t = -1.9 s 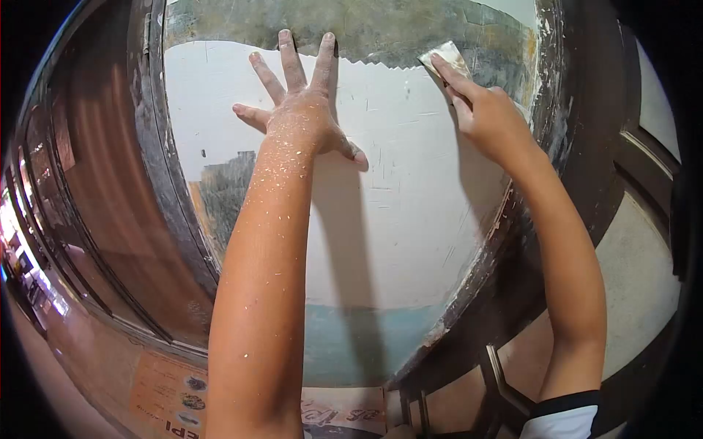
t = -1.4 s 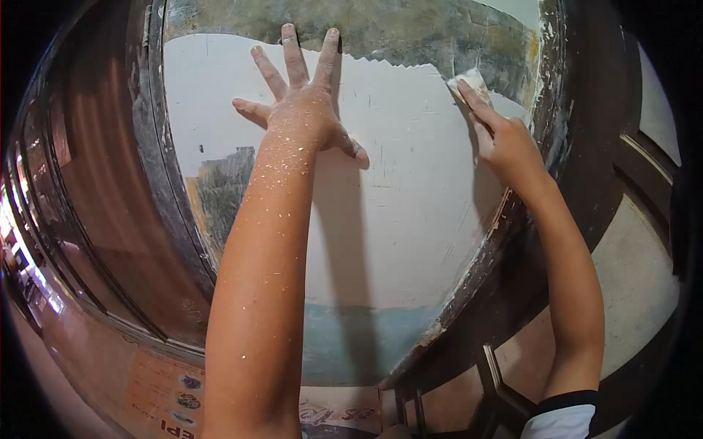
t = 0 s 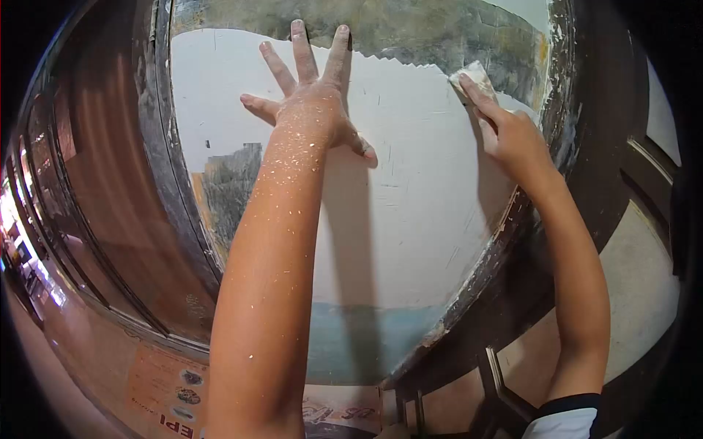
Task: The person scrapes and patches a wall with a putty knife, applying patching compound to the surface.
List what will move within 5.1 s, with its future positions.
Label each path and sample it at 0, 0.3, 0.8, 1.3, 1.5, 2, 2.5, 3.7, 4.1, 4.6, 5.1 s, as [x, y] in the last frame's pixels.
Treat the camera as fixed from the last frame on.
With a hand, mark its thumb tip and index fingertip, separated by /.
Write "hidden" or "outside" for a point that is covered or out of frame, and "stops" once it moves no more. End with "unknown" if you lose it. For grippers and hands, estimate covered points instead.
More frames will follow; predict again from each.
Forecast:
metal putty knife: [476, 86] [483, 91] [460, 70] [479, 87] [475, 85] [474, 88] [464, 81] [472, 91] [456, 81] [449, 77] [438, 69]
right hand: [483, 120]/[461, 80] [491, 126]/[466, 85] [466, 105]/[444, 64] [489, 123]/[464, 83] [480, 120]/[460, 82] [483, 125]/[459, 84] [475, 121]/[447, 78] [483, 125]/[452, 85] [474, 121]/[442, 79] [463, 113]/[434, 74] [453, 106]/[420, 67]

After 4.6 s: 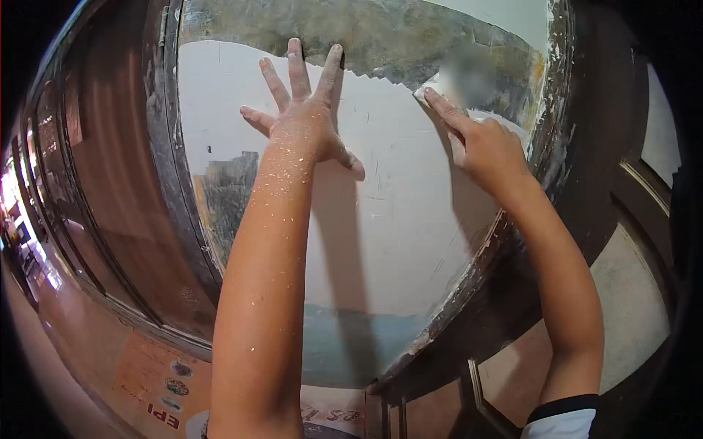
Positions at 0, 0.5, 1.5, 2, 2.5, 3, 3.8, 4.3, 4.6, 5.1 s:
metal putty knife: [439, 97] [428, 89] [409, 77] [378, 70] [356, 60] [328, 55] [288, 46] [266, 39] [246, 35] [227, 32]
left hand: [352, 177]/[335, 52] [355, 168]/[337, 53] [322, 186]/[294, 75] [276, 204]/[220, 113] [273, 209]/[222, 114] [271, 208]/[222, 114] [267, 206]/[227, 115] stops
right hand: [451, 132]/[425, 93] [441, 125]/[411, 87] [423, 109]/[384, 73] [410, 101]/[360, 72] [383, 94]/[342, 67] [347, 83]/[311, 58] [307, 71]/[271, 46] [285, 59]/[252, 41] [262, 54]/[233, 38] [239, 50]/[220, 40]

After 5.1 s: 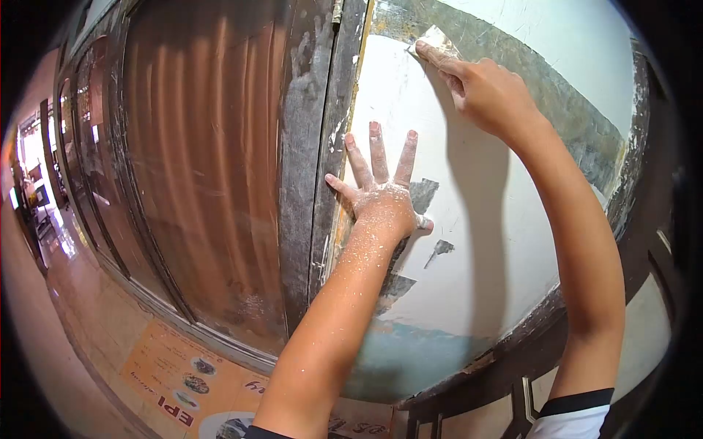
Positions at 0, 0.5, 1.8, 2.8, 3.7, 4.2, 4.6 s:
metal putty knife: [438, 49] [415, 40] [584, 160] [582, 176] [577, 174] [570, 171] [568, 167]
left hand: [427, 234]/[404, 134] [426, 232]/[406, 134] [430, 233]/[399, 131] [425, 234]/[391, 127] unknown
right hand: [452, 76]/[422, 52] [435, 63]/[402, 42] [586, 184]/[576, 151] [589, 200]/[577, 173] [579, 196]/[569, 170] [568, 193]/[562, 164] [567, 190]/[560, 161]

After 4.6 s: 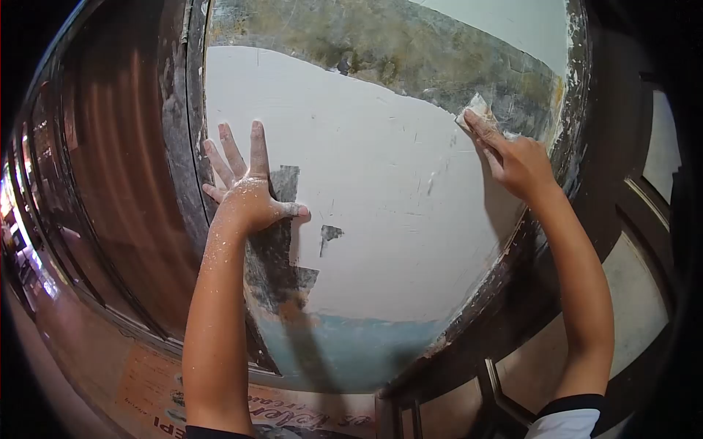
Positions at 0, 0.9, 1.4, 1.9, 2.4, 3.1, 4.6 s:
metal putty knife: [478, 117] [459, 106] [439, 95] [395, 79] [348, 67] [311, 53] [274, 35]
right hand: [483, 146]/[463, 112] [468, 135]/[443, 100] [452, 128]/[421, 92] [412, 108]/[375, 77] [364, 95]/[328, 66] [323, 78]/[295, 52] [282, 58]/[260, 33]

